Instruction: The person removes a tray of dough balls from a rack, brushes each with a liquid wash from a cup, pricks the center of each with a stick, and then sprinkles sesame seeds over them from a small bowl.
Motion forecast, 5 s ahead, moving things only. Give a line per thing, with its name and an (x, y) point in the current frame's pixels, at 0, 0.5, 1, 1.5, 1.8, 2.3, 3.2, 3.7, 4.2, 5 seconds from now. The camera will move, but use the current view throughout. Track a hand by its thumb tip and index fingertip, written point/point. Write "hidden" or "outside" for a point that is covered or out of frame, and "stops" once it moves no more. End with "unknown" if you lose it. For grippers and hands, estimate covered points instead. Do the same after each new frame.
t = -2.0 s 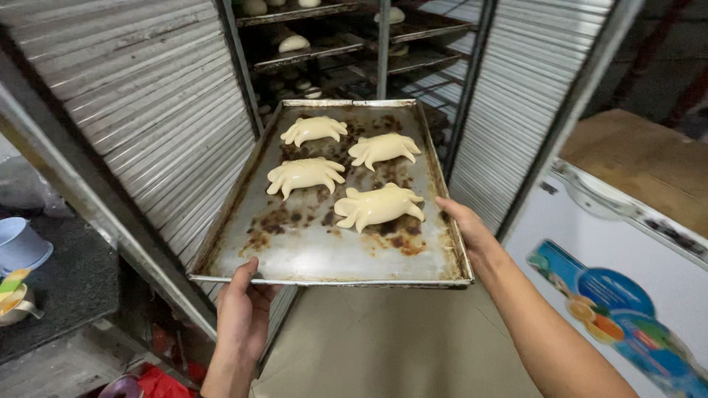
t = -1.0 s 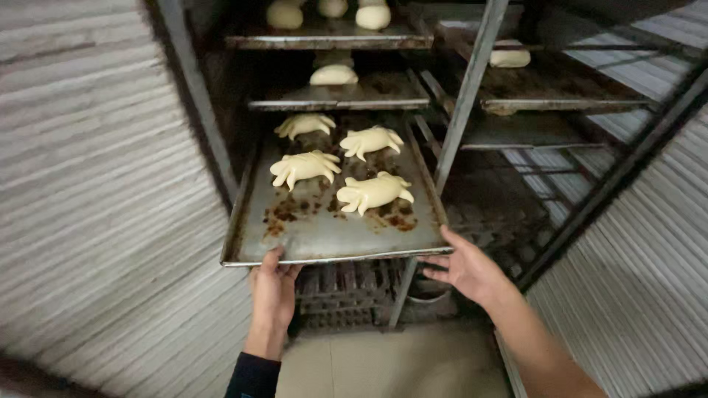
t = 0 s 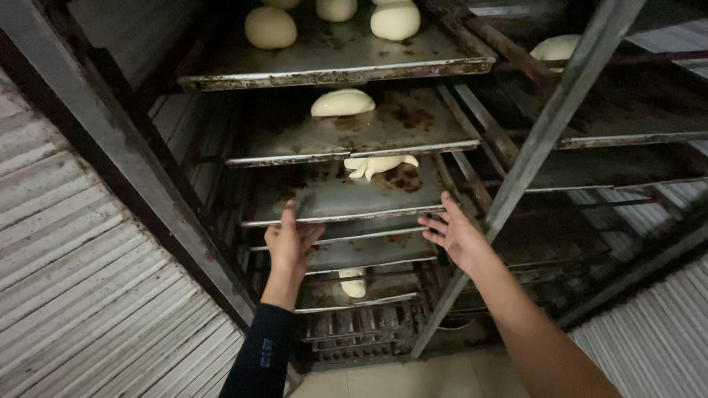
metal tray of crab-shaped dough: (343, 182) (281, 162) (281, 162) (281, 162) (281, 162) (281, 162) (281, 162) (281, 162) hidden hidden
metal tray of six dough balls: (332, 35) (332, 35) (332, 35) outside outside (146, 100) outside outside outside outside
left hand: (291, 204)/(302, 218) (290, 190)/(307, 221) (257, 78)/(271, 95) (239, 29)/(254, 40) (237, 39)/(233, 34) (173, 140)/(182, 136) unknown
right hand: (446, 194)/(450, 202) (429, 195)/(421, 219) (397, 121)/(382, 144) (401, 110)/(384, 132) (423, 123)/(407, 142) (439, 193)/(417, 210) outside outside outside outside

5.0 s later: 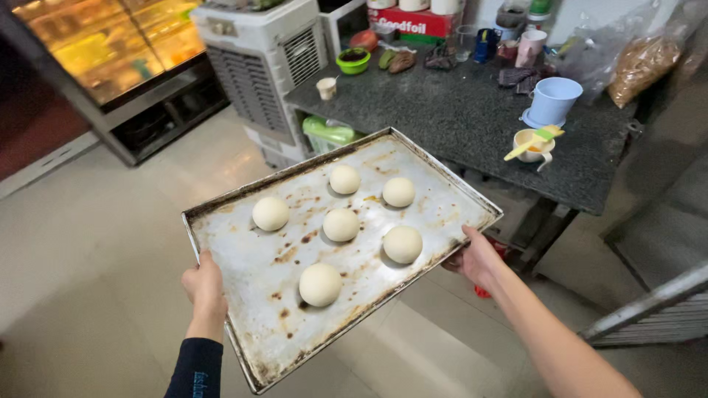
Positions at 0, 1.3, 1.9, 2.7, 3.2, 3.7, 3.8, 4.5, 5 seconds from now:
metal tray of six dough balls: (334, 238) (427, 118) (432, 105) (442, 109) stops
yellow and green pastry brush: (533, 142) (533, 142) (533, 142) (533, 142) (616, 66) (596, 3) (584, 7) outside outside
cream cup of egg wash: (533, 147) (533, 147) (533, 147) (533, 147) (594, 97) (592, 34) (585, 26) outside outside
left hand: (206, 248)/(211, 264) (369, 75)/(368, 81) (379, 79)/(378, 76) (553, 118)/(573, 118) (590, 105)/(603, 102) (575, 51)/(571, 54) (564, 52)/(558, 54) (497, 38)/(503, 24) (416, 11)/(414, 16)
right hand: (464, 228)/(445, 236) (485, 173)/(473, 180) (507, 120)/(499, 127) (581, 177)/(588, 185) (578, 168)/(565, 176) (572, 114)/(562, 129) (565, 105)/(556, 121) (511, 72)/(504, 88) (478, 67)/(469, 78)

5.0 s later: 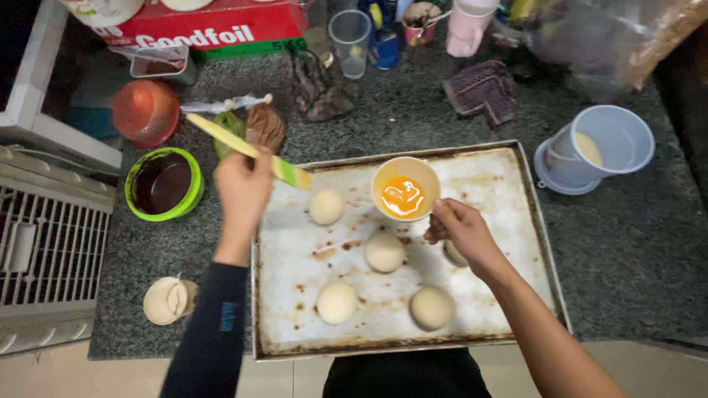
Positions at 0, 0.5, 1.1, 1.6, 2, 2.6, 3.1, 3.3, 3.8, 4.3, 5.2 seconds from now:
yellow and green pastry brush: (252, 153) (262, 177) (342, 226) (282, 232) (298, 216) (338, 253) (332, 262) (354, 222) (349, 230) (344, 254) (336, 233)
left hand: (265, 149)/(264, 153) (271, 173)/(268, 178) (333, 234)/(339, 230) (298, 234)/(296, 224) (300, 218)/(300, 212) (331, 256)/(334, 251) (329, 266)/(326, 265) (346, 221)/(344, 221) (343, 237)/(340, 237) (336, 259)/(341, 253) (330, 240)/(334, 230)

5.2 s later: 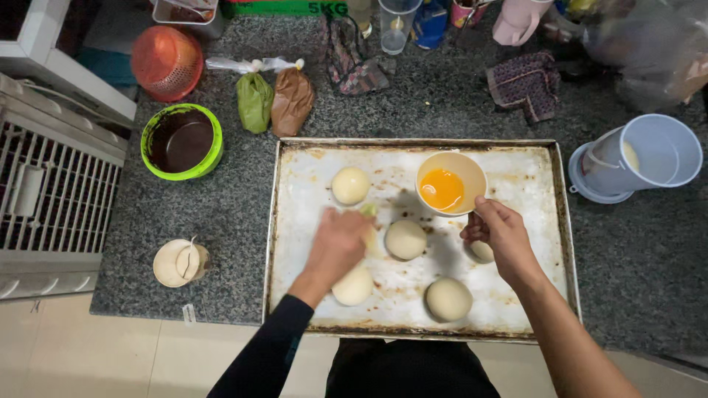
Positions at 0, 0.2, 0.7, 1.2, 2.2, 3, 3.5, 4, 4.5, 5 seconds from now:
yellow and green pastry brush: (368, 224) (331, 177) (446, 171) (499, 186) (426, 138) (475, 223) (421, 209) (456, 222) (491, 248) (490, 258)
cream cup of egg wash: (450, 184) (459, 192) (469, 203) (479, 214) (548, 187) (550, 187) (550, 192) (558, 197) (573, 203) (569, 216)
left hand: (365, 233)/(370, 223) (339, 183)/(340, 172) (468, 178)/(464, 174) (504, 198)/(490, 200) (439, 137)/(428, 144) (470, 220)/(476, 212) (439, 213)/(442, 209) (455, 221)/(451, 223) (482, 248)/(490, 242) (483, 251)/(486, 248)
right hand: (480, 200)/(473, 221) (489, 205)/(483, 225) (503, 218)/(498, 237) (514, 228)/(510, 249) (582, 209)/(570, 226) (583, 207)/(570, 225) (582, 211)/(571, 227) (591, 216)/(579, 235) (606, 228)/(589, 241) (601, 239)/(585, 255)

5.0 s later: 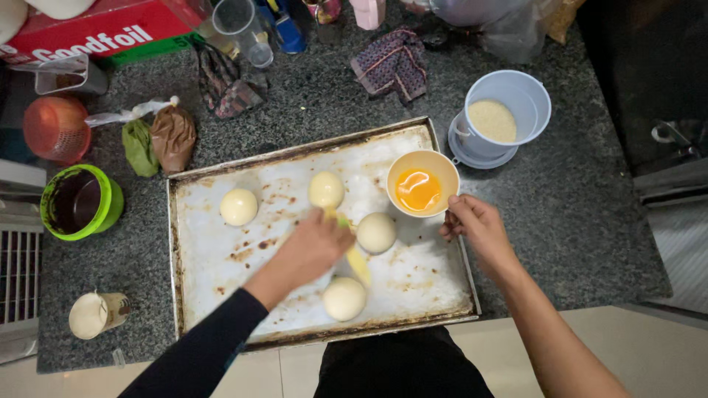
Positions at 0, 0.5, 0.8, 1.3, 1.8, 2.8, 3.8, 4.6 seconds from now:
yellow and green pastry brush: (348, 245) (346, 247) (339, 246) (333, 260) (333, 249) (274, 192) (375, 202) (296, 153)
cream cup of egg wash: (423, 184) (426, 182) (425, 183) (411, 182) (400, 174) (397, 189) (395, 219) (417, 212)
left hand: (340, 241)/(344, 237) (336, 248)/(333, 247) (334, 246)/(331, 246) (329, 262)/(325, 261) (324, 251)/(332, 244) (285, 190)/(286, 183) (385, 207)/(373, 211) (317, 154)/(316, 154)
right hand: (454, 199)/(447, 217) (456, 201)/(447, 217) (454, 199)/(446, 216) (442, 196)/(434, 212) (430, 189)/(425, 206) (429, 198)/(428, 217) (425, 233)/(427, 250) (446, 235)/(437, 250)

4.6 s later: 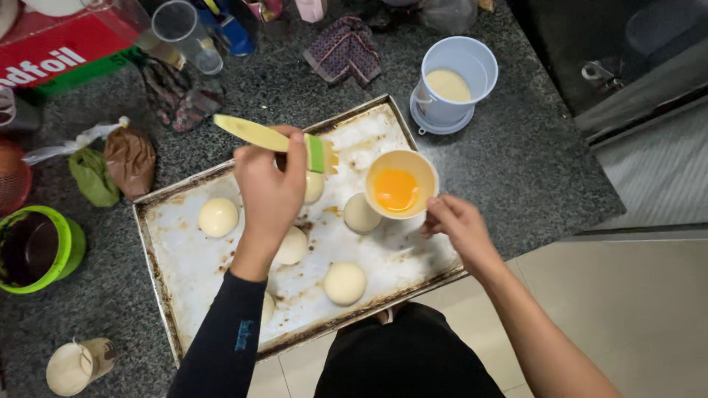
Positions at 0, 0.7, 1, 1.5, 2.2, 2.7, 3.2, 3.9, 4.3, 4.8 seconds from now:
yellow and green pastry brush: (279, 142) (299, 175) (291, 195) (368, 247) (341, 250) (387, 222) (421, 251) (419, 249) (404, 261) (335, 270)
cream cup of egg wash: (400, 185) (433, 165) (442, 160) (431, 170) (441, 178) (452, 179) (467, 181) (463, 180) (446, 182) (437, 185)
left hand: (300, 139)/(298, 140) (313, 169)/(311, 175) (306, 189)/(306, 197) (376, 242)/(376, 248) (348, 245)/(349, 240) (386, 227)/(388, 222) (415, 258)/(411, 255) (413, 254)/(408, 252) (399, 270)/(399, 262) (362, 262)/(361, 255)
right hand: (432, 201)/(426, 217) (463, 182)/(458, 198) (474, 174)/(470, 190) (464, 180)/(462, 195) (473, 184)/(474, 201) (484, 188)/(483, 203) (499, 189)/(498, 206) (496, 192)/(494, 208) (478, 190)/(478, 207) (469, 190)/(471, 208)

